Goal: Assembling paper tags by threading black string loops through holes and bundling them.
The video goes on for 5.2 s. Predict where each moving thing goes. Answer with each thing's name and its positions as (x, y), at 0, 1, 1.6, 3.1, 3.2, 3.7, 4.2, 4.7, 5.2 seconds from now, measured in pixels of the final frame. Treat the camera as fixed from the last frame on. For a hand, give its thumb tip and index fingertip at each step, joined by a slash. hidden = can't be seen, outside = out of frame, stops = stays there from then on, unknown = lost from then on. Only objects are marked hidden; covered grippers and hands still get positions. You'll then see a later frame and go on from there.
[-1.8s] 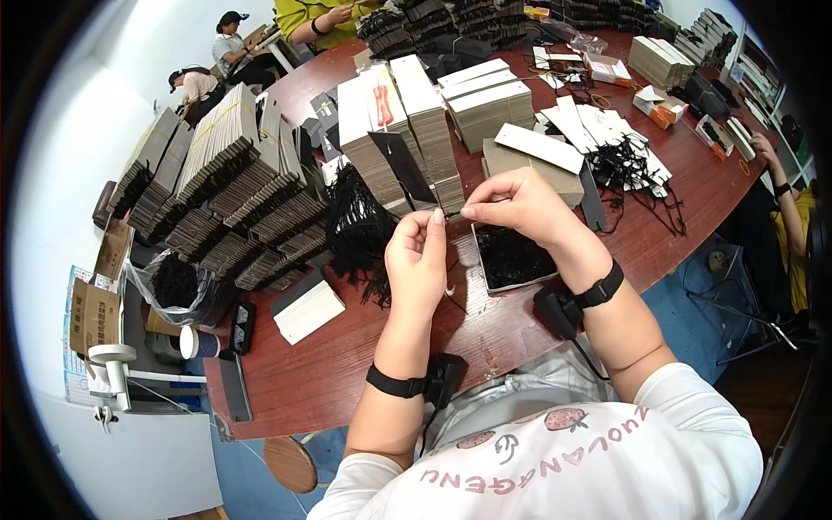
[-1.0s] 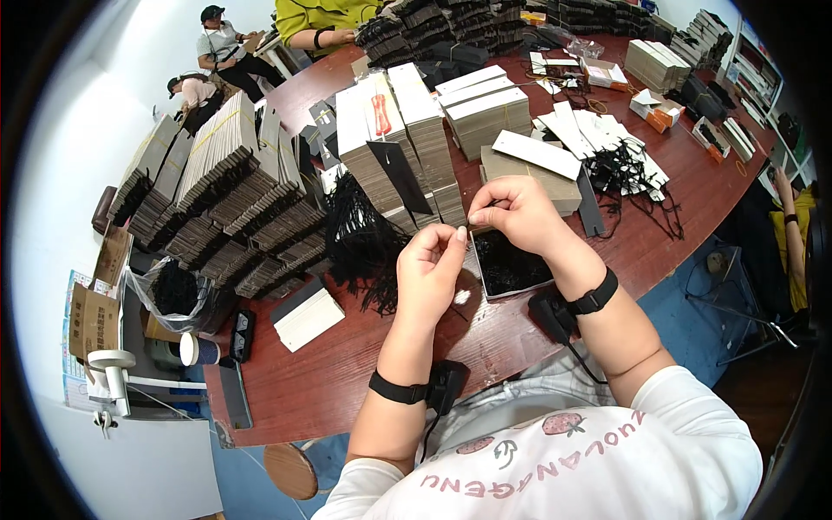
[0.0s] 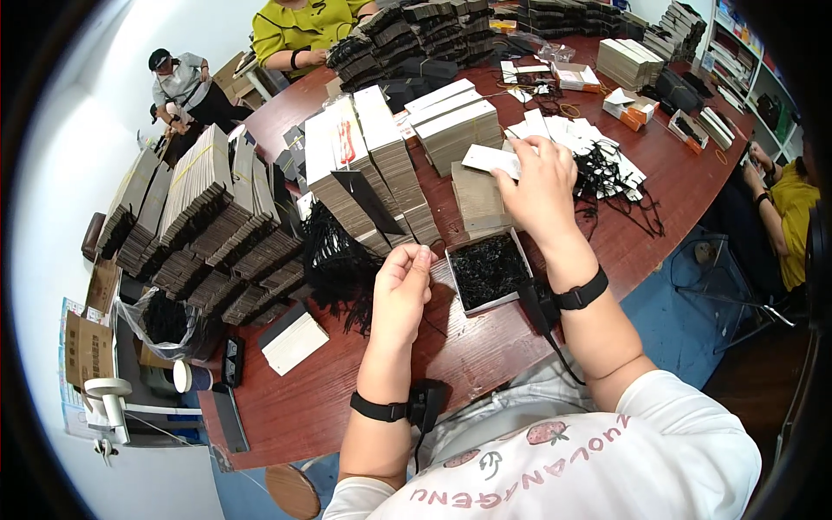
black string loop: (435, 247) (375, 235) (365, 220) (370, 222) (372, 221) (419, 206) (441, 215) (430, 252) (419, 241)
beige paper tag: (494, 160) (380, 203) (379, 205) (367, 268) (370, 265) (401, 243) (428, 257) (436, 288) (418, 268)
black paper tag: (367, 203) (367, 203) (344, 173) hidden hidden hidden hidden hidden hidden
left hand: (426, 250)/(432, 256) (378, 250)/(373, 244) (371, 240)/(367, 235) (366, 248)/(379, 253) (368, 248)/(381, 253) (391, 244)/(401, 239) (401, 258)/(406, 254) (411, 263)/(413, 251) (439, 257)/(422, 230)
right hand: (496, 172)/(507, 158) (402, 218)/(406, 209) (395, 229)/(397, 202) (366, 208)/(369, 210) (369, 207)/(372, 209) (443, 149)/(437, 163) (478, 187)/(446, 167) (429, 264)/(404, 242) (427, 251)/(399, 220)

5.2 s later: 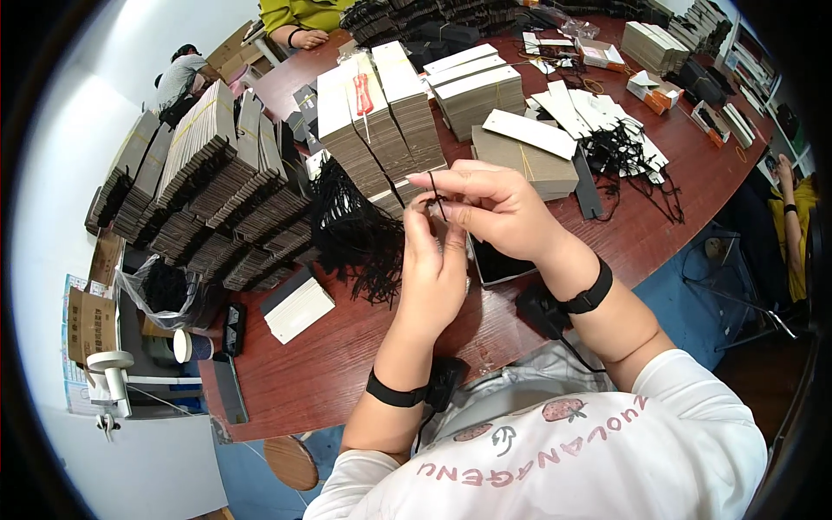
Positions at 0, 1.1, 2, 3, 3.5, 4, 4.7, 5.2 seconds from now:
black string loop: (438, 203) (465, 204) (453, 213) (531, 202) hidden hidden hidden hidden
beige paper tag: (438, 231) (431, 222) (444, 223) (497, 245) (506, 250) hidden hidden hidden
stack of beige tags: (299, 311) (299, 311) (299, 311) (299, 311) (299, 311) (307, 306) (319, 316) (420, 271)
left hand: (458, 222)/(440, 193) (452, 221)/(430, 185) (451, 234)/(441, 196) (505, 256)/(512, 213) (481, 250)/(490, 217) (314, 330)/(294, 302) (320, 331)/(305, 315) (401, 291)/(397, 273)
right hand: (447, 214)/(418, 179) (463, 176)/(461, 185) (455, 203)/(480, 222) (494, 230)/(505, 223) (512, 226)/(524, 245) (618, 116)/(628, 99) (433, 264)/(430, 250) (448, 278)/(433, 248)

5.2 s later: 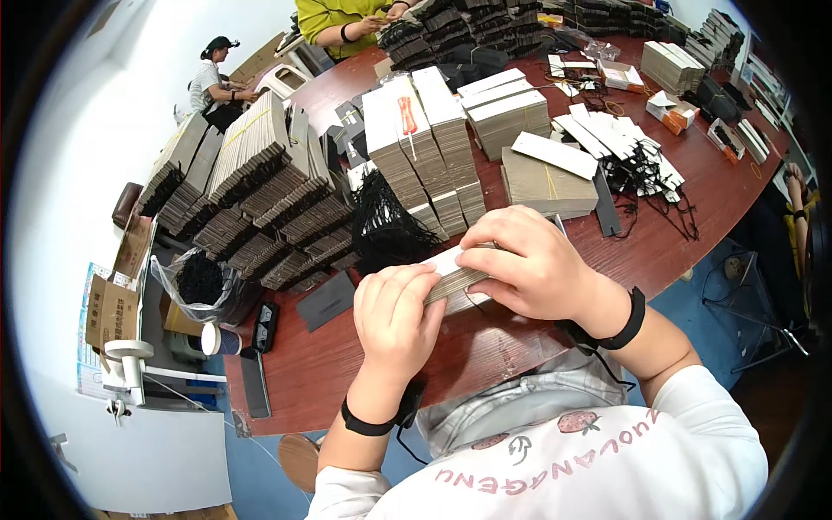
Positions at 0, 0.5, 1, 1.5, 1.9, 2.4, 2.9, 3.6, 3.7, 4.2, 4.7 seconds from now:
stack of beige tags: (455, 276) (565, 152) (537, 162) (533, 164) (548, 167) stops
stack of black tags: (326, 300) (326, 300) (339, 293) (337, 297) (352, 306) (430, 344) (419, 327) (432, 338) (437, 333) (425, 273) (420, 189)
left hand: (435, 294)/(434, 276) (383, 298)/(367, 280) (349, 310)/(324, 277) (349, 314)/(320, 284) (366, 321)/(340, 301) (436, 342)/(422, 324) (426, 348)/(407, 312) (438, 371)/(436, 325) (446, 366)/(444, 324) (399, 274)/(420, 227) (421, 198)/(415, 175)
right hand: (479, 283)/(468, 254) (586, 165)/(593, 153) (549, 184)/(557, 151) (552, 187)/(550, 147) (516, 201)/(514, 180) (442, 345)/(401, 310) (436, 337)/(411, 314) (442, 366)/(421, 351) (444, 364)/(417, 348) (433, 275)/(409, 283) (436, 208)/(432, 189)

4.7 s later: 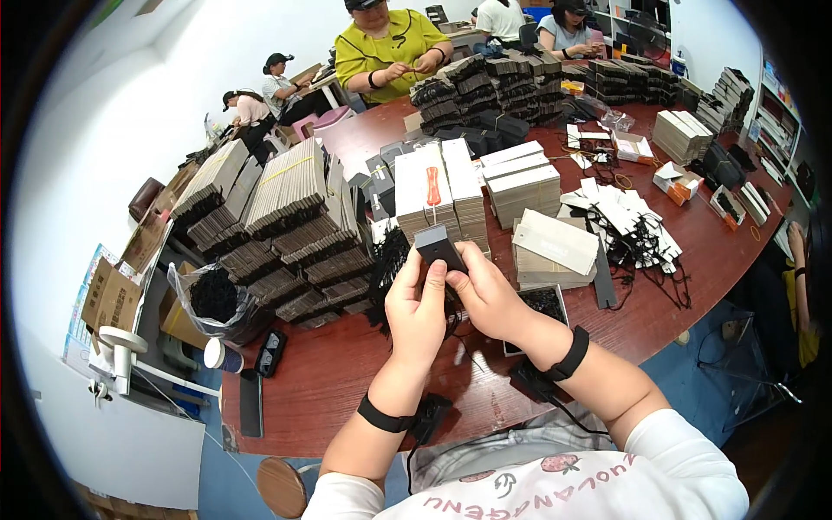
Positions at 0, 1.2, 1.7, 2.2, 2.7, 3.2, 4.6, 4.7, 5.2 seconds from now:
stack of black tags: (439, 255) (441, 255) (421, 336) (425, 337) (426, 268) (443, 251) (445, 239) stops
black string loop: hidden hidden hidden hidden hidden hidden hidden (400, 289) (447, 298)
left hand: (439, 262)/(436, 240) (438, 270)/(421, 236) (439, 339)/(425, 314) (448, 350)/(438, 331) (453, 275)/(439, 263) (463, 260)/(441, 252) (419, 275)/(412, 277) (407, 282)/(402, 280) (446, 306)/(439, 287)
right hand: (451, 272)/(449, 254) (450, 276)/(453, 252) (445, 340)/(430, 310) (436, 350)/(433, 322) (438, 283)/(451, 261) (451, 262)/(450, 247) (474, 280)/(482, 283) (467, 291)/(475, 292) (457, 296)/(448, 297)

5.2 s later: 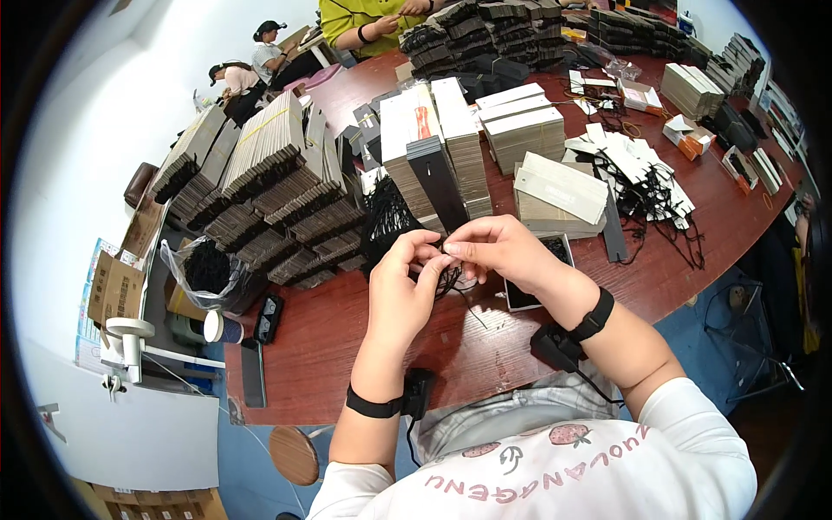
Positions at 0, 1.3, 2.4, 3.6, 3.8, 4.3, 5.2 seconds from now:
black string loop: (443, 250) (450, 223) (454, 237) (472, 240) (468, 245) (462, 239) (445, 240)
left hand: (442, 258)/(434, 237) (347, 231)/(365, 228) (453, 247)/(463, 242) (464, 260)/(474, 256) (462, 261)/(473, 252) (455, 249)/(463, 243) (440, 239)/(444, 237)
right hand: (453, 247)/(444, 248) (525, 179)/(522, 189) (460, 241)/(447, 240) (476, 222)/(466, 226) (472, 225)/(463, 229) (464, 240)/(459, 238) (531, 273)/(529, 269)

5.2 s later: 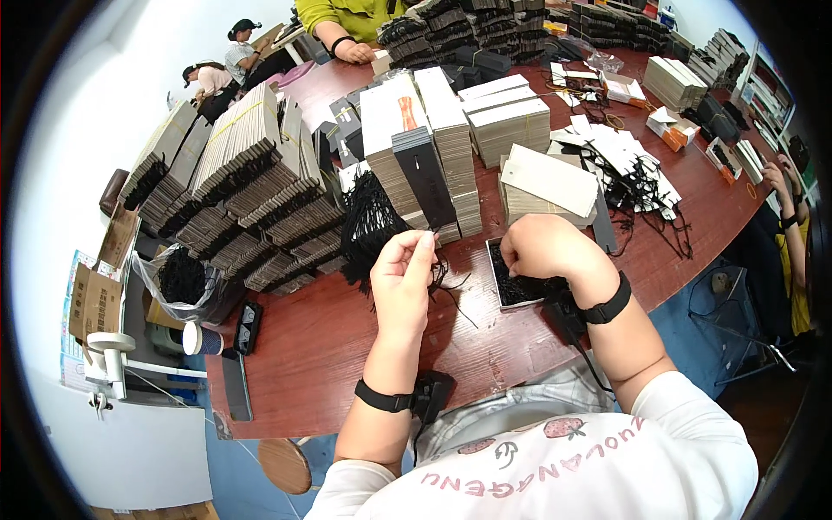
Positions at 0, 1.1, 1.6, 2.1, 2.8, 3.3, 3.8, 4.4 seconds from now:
black string loop: (433, 238) (463, 234) stops
left hand: (428, 238)/(433, 235) (456, 250)/(458, 243) (456, 246)/(458, 241) (454, 243)/(458, 241) (440, 238)/(449, 239) (447, 241)/(456, 242) (447, 242)/(457, 241) (455, 246)/(459, 243)
right hand: (522, 269)/(519, 264) (482, 217)/(480, 228) (477, 228)/(479, 237) (470, 231)/(464, 233) (476, 238)/(470, 221) (479, 240)/(476, 217) (480, 239)/(481, 218) (471, 238)/(465, 231)

